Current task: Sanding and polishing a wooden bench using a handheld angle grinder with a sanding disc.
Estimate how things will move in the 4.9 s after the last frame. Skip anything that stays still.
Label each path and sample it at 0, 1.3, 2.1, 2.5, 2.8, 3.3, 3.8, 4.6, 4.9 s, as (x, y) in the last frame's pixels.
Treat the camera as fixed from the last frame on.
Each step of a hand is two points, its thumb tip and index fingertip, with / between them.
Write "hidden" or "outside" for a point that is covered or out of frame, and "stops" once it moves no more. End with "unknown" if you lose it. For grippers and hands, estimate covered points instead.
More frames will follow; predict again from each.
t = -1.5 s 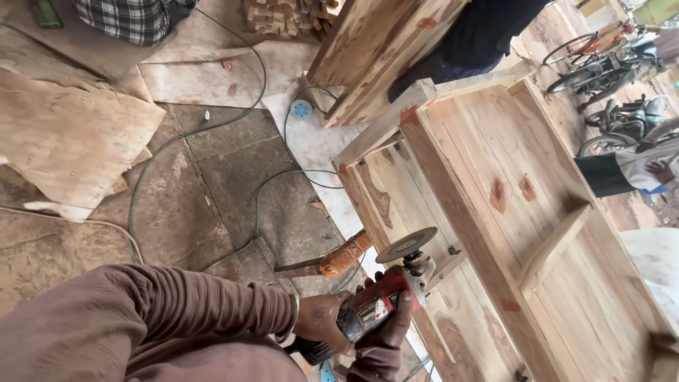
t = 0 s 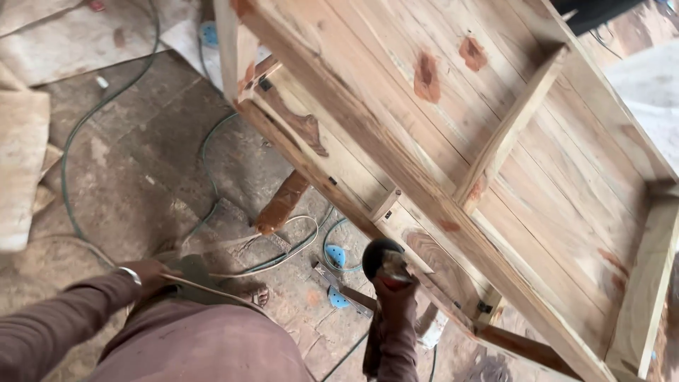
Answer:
angle grinder with sanding disc: (390, 278) (291, 179) (302, 199) (380, 283) (368, 268) (370, 259) (364, 269) (406, 311) (410, 307)
beige power cord: (202, 288) (188, 215) (214, 234) (209, 241) (215, 237) (210, 239) (214, 241) (222, 245) (220, 250)
left hand: (177, 278)/(184, 277) (139, 193)/(118, 203) (170, 211)/(154, 217) (166, 224)/(159, 227) (174, 216)/(159, 222) (165, 220)/(158, 224) (165, 222)/(160, 225) (177, 222)/(176, 225) (174, 230)/(189, 233)
right hand: (374, 281)/(412, 275) (274, 181)/(313, 178) (285, 203)/(323, 195) (369, 275)/(399, 289) (354, 265)/(390, 276) (359, 253)/(392, 264) (349, 266)/(383, 273) (399, 306)/(422, 316) (407, 306)/(418, 307)

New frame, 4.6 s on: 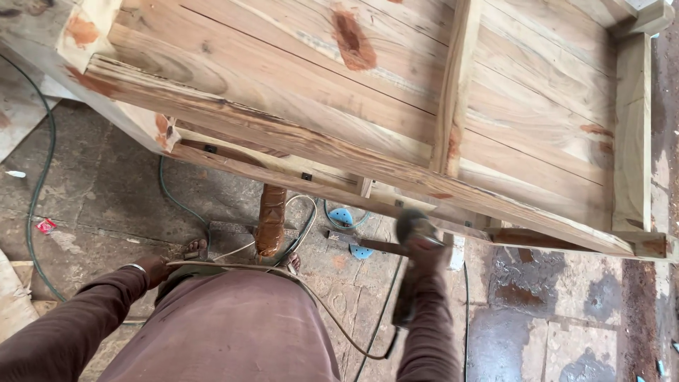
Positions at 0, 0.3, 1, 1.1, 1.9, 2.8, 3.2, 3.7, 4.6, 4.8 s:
angle grinder with sanding disc: (417, 246) (419, 241) (462, 252) (466, 248) (435, 242) (489, 246) (435, 227) (408, 225) (275, 160) (259, 158)
beige power cord: (228, 264) (229, 270) (262, 276) (264, 277) (269, 274) (269, 278) (265, 279) (240, 278) (178, 267) (173, 267)
left hand: (174, 269)/(175, 272) (176, 278)/(191, 273) (218, 275)/(212, 282) (214, 280)/(216, 281) (225, 277)/(218, 290) (249, 277)/(251, 276) (248, 274)/(238, 289) (216, 278)/(217, 280) (139, 280)/(139, 293) (134, 287)/(134, 294)
right hand: (409, 246)/(433, 242) (416, 240)/(426, 236) (455, 248)/(477, 253) (461, 244)/(482, 250) (425, 243)/(456, 236) (479, 234)/(485, 232) (419, 219)/(421, 211) (391, 219)/(394, 210) (251, 150)/(266, 149) (229, 146)/(248, 144)

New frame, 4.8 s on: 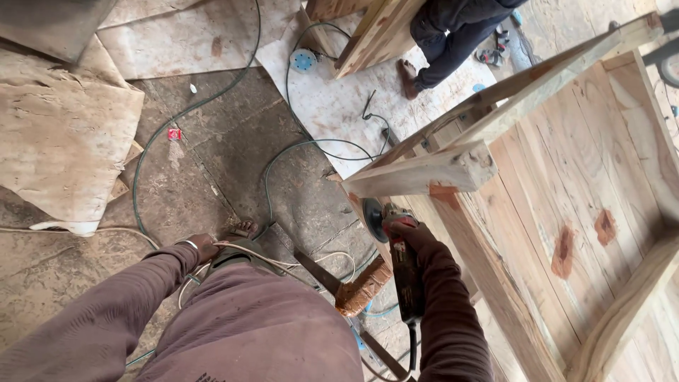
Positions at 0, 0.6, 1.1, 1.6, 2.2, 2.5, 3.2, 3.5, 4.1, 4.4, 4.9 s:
angle grinder with sanding disc: (402, 247) (416, 272) (400, 238) (425, 306) (383, 297) (356, 254) (431, 376) outside outside outside (436, 357)
beige power cord: (255, 256) (265, 262) (253, 260) (264, 260) (266, 254) (264, 243) (351, 291) (376, 326) (392, 329) (393, 339) (334, 331)
left hand: (221, 249)/(214, 253) (235, 253)/(228, 257) (225, 254)/(208, 267) (243, 249)/(235, 254) (239, 241)/(232, 244) (225, 230)/(214, 242) (366, 268)/(376, 254) (393, 286)/(404, 272) (403, 294)/(413, 287) (407, 308)/(415, 293) (321, 305)/(308, 301)
right hand: (393, 226)/(397, 228) (406, 256)/(407, 254) (389, 220)/(397, 219) (420, 288)/(422, 287) (365, 298)/(404, 292) (339, 259)/(377, 247) (420, 367)/outside outside outside outside (425, 358)/(455, 349)

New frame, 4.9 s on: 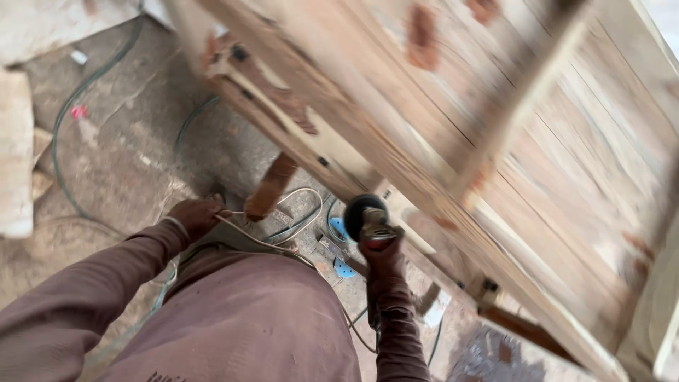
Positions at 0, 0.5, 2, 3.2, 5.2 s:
angle grinder with sanding disc: (375, 239) (398, 209) (493, 115) (421, 180) (498, 110)
beige power cord: (255, 240) (223, 237) (285, 235) (286, 238) (261, 270)
left hand: (228, 215)/(217, 217) (192, 217)/(188, 219) (285, 214)/(275, 207) (284, 214)/(272, 212) (326, 277)/(324, 275)
right hand: (360, 241)/(395, 226) (387, 200)/(398, 197) (490, 73)/(504, 69) (411, 190)/(423, 173) (516, 100)/(513, 103)

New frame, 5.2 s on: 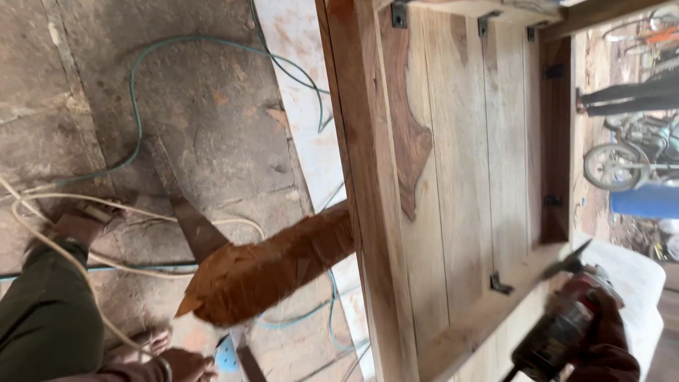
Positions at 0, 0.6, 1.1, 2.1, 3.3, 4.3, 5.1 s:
angle grinder with sanding disc: (562, 316) outside outside outside outside outside hidden
beige power cord: (111, 327) outside outside outside outside hidden outside
left hand: outside (155, 379)/(155, 370) (57, 358)/(61, 349) outside (154, 330)/(145, 305) unknown
right hand: (600, 325)/(581, 320) (506, 358)/(482, 344) (484, 373)/(465, 355) (494, 362)/(465, 352) outside outside unknown

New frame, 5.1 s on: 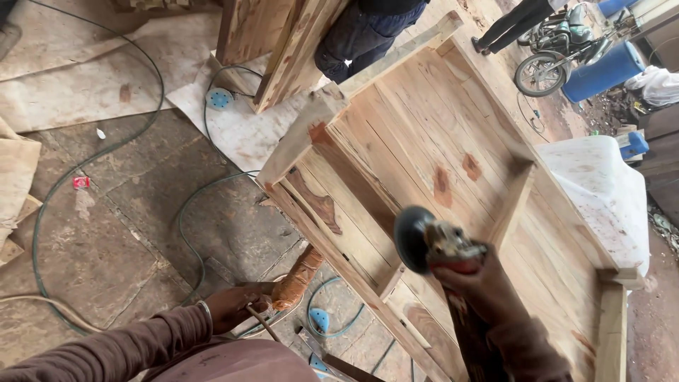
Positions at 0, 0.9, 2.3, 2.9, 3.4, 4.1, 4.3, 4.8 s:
angle grinder with sanding disc: (454, 260) (411, 204) outside outside outside outside outside outside
beige power cord: (265, 327) (262, 321) (374, 348) (430, 379) (456, 364) stops
left hand: (263, 308)/(258, 306) (247, 296)/(246, 298) (381, 307)/(386, 288) (443, 339)/(456, 326) (463, 310)/(483, 301) (457, 314)/(461, 303) (459, 314)/(465, 304) (457, 315)/(464, 298)
right hand: (437, 272)/(463, 247) (385, 202)/(410, 169) outside outside outside outside outside outside

